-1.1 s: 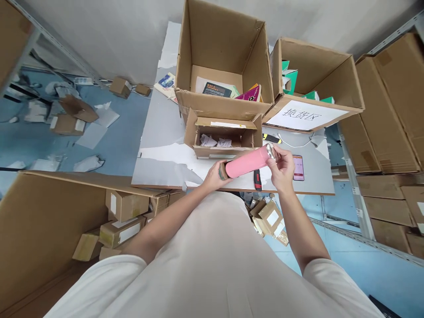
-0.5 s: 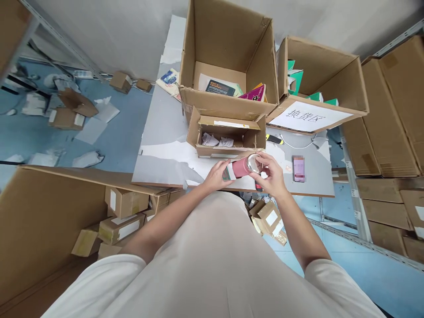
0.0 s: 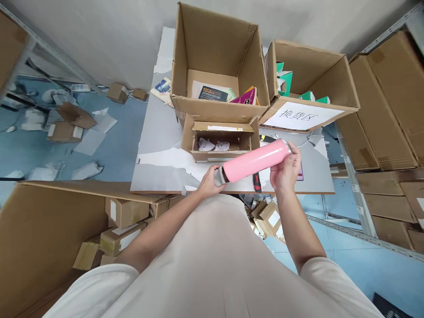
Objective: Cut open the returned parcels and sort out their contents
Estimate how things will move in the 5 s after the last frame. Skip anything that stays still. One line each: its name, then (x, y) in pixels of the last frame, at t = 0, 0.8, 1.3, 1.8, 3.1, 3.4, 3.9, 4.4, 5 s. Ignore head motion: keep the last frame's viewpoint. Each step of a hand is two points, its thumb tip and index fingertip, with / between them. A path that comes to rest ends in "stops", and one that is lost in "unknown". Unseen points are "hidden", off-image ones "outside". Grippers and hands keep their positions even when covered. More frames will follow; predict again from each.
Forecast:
pink bottle with silver cap: (256, 161) (264, 160) (284, 169) (252, 172) (248, 173) stops
left hand: (224, 184)/(221, 166) (228, 186)/(220, 171) (218, 184)/(214, 164) (191, 179)/(185, 165) (218, 188)/(215, 165) (221, 190)/(215, 160) (223, 193)/(225, 169) (223, 194)/(224, 175) (224, 192)/(223, 175)
right hand: (292, 156)/(286, 145) (297, 159)/(282, 154) (307, 175)/(313, 163) (248, 176)/(252, 167) (231, 181)/(220, 166) (229, 184)/(224, 164) (230, 185)/(232, 157) (241, 176)/(237, 157) (234, 180)/(225, 170)

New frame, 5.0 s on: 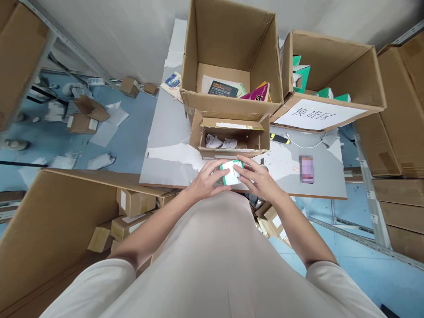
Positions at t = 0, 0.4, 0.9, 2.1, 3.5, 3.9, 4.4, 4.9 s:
left hand: (231, 191)/(231, 173) (230, 188)/(230, 173) (229, 189)/(229, 171) (221, 183)/(217, 176) (226, 188)/(223, 162) (227, 186)/(225, 163) (228, 185)/(222, 159) (227, 185)/(225, 162)
right hand: (242, 179)/(233, 168) (241, 177)/(234, 166) (240, 179)/(233, 170) (231, 182)/(228, 160) (234, 167)/(229, 164) (231, 182)/(224, 176) (235, 183)/(227, 180) (255, 178)/(259, 171)

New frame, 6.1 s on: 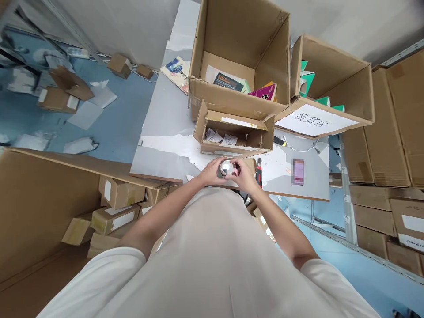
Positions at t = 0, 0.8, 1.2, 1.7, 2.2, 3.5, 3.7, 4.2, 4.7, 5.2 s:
green and white product box: (229, 171) (230, 169) (234, 171) (231, 167) (225, 170) (370, 76) (344, 83) (327, 92) stops
opened cardboard shipping box: (233, 133) (233, 133) (233, 133) (233, 133) (233, 133) (233, 133) (233, 132) (233, 132) (232, 136) (228, 162)
left hand: (226, 179)/(228, 159) (229, 183)/(225, 153) (229, 172)/(230, 162) (228, 178)/(227, 166) (229, 182)/(223, 152) (225, 149)/(229, 138) (225, 148)/(230, 136) (225, 149)/(230, 137) (203, 153)/(191, 136) (203, 160)/(200, 150)
right hand: (226, 177)/(230, 163) (243, 170)/(243, 159) (243, 178)/(245, 160) (235, 177)/(238, 151) (224, 185)/(220, 164) (379, 83)/(407, 69) (347, 85)/(365, 76) (321, 101)/(335, 92) (253, 158)/(258, 148) (253, 168)/(259, 162)

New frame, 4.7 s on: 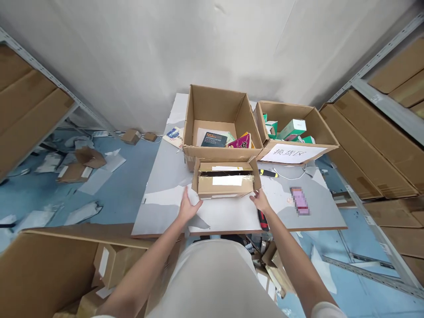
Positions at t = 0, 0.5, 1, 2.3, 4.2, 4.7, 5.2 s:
opened cardboard shipping box: (225, 179) (225, 205) (227, 203) outside hidden hidden hidden
large yellow-taped cardboard parcel: (114, 263) (114, 263) (114, 263) (114, 263) (114, 263) (107, 259) (90, 281)
left hand: (202, 200)/(189, 186) (202, 207)/(198, 198) (209, 225)/(202, 210) (318, 312)/(326, 278) unknown
right hand: (249, 196)/(251, 184) (250, 207)/(255, 198) (242, 238)/(249, 217) outside (119, 272)/(117, 254) (124, 253)/(130, 241) (122, 279)/(126, 268)

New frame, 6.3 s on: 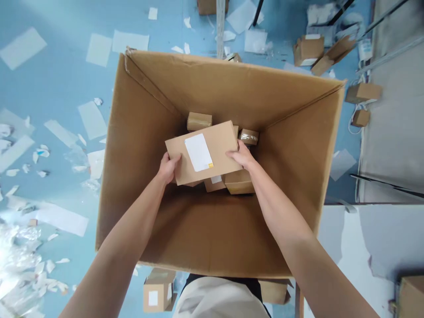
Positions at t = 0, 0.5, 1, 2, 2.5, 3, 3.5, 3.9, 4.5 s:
large yellow-taped cardboard parcel: (203, 153) (354, 270) outside outside (398, 272) stops
small taped parcel with white label: (210, 146) (210, 146) (210, 146) (210, 146) (210, 146) (212, 148) (222, 157) (230, 226) outside

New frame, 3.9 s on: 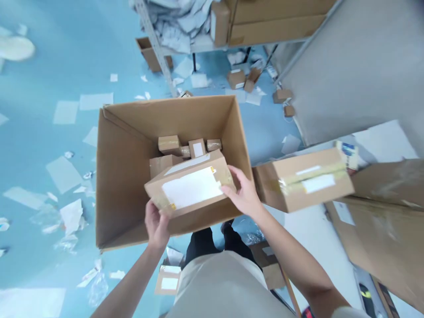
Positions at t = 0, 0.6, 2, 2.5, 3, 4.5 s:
small taped parcel with white label: (191, 184) (314, 229) hidden hidden hidden outside
narrow taped parcel with white label: (170, 144) (170, 144) (170, 144) (169, 143) (183, 147) (392, 307)
left hand: (167, 209)/(163, 198) (308, 258)/(299, 244) (172, 186)/(170, 187) unknown
right hand: (224, 187)/(228, 166) (361, 245)/(345, 226) (196, 170)/(195, 168) (168, 152)/(174, 143) (185, 143)/(192, 139) outside

